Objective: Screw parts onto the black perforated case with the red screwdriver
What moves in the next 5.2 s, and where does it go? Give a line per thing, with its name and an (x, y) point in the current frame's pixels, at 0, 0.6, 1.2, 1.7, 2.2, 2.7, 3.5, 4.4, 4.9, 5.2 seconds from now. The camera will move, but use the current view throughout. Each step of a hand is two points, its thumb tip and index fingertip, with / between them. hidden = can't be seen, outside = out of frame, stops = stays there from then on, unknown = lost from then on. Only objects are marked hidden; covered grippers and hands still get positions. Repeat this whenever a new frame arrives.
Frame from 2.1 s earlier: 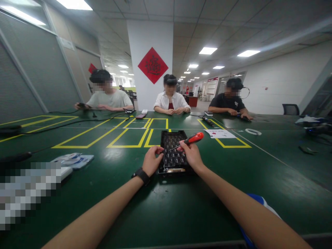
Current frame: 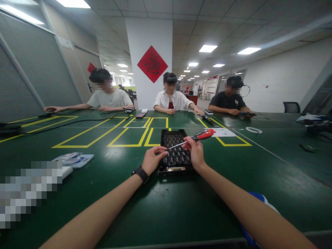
left hand: (167, 153)/(166, 150) (168, 153)/(167, 150) (168, 154)/(167, 151) (169, 154)/(168, 152) (170, 154)/(176, 153) (173, 157)/(179, 162) (175, 161)/(181, 165) (180, 164)/(182, 162) stops
right hand: (189, 138)/(184, 139) (190, 138)/(185, 139) (188, 138)/(184, 139) (187, 139)/(182, 135) (196, 135)/(191, 137) (191, 137)/(187, 139) (191, 138)/(186, 140) (196, 136)/(190, 138) stops

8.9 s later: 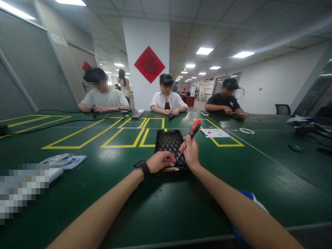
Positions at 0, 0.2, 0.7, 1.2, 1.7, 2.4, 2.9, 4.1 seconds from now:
left hand: (173, 165)/(174, 162) (173, 165)/(175, 162) (173, 166)/(175, 162) (172, 165)/(175, 162) (173, 165)/(175, 161) (181, 159)/(179, 160) stops

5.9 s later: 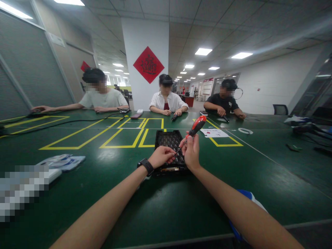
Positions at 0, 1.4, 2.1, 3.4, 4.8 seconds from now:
red and black screwdriver: (190, 135) (184, 137) (184, 137) (186, 137) (186, 137)
left hand: (176, 154)/(177, 156) (174, 146)/(174, 162) (175, 147)/(174, 164) (173, 165)/(175, 163) (173, 165)/(175, 163)
right hand: (191, 137)/(187, 135) (184, 138)/(180, 138) (184, 138)/(180, 138) (187, 137)/(183, 137) (188, 137)/(184, 136)

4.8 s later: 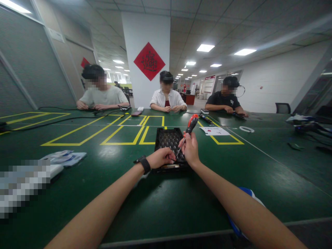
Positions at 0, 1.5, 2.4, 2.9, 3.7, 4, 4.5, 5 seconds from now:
left hand: (173, 162)/(175, 160) (179, 155)/(178, 157) stops

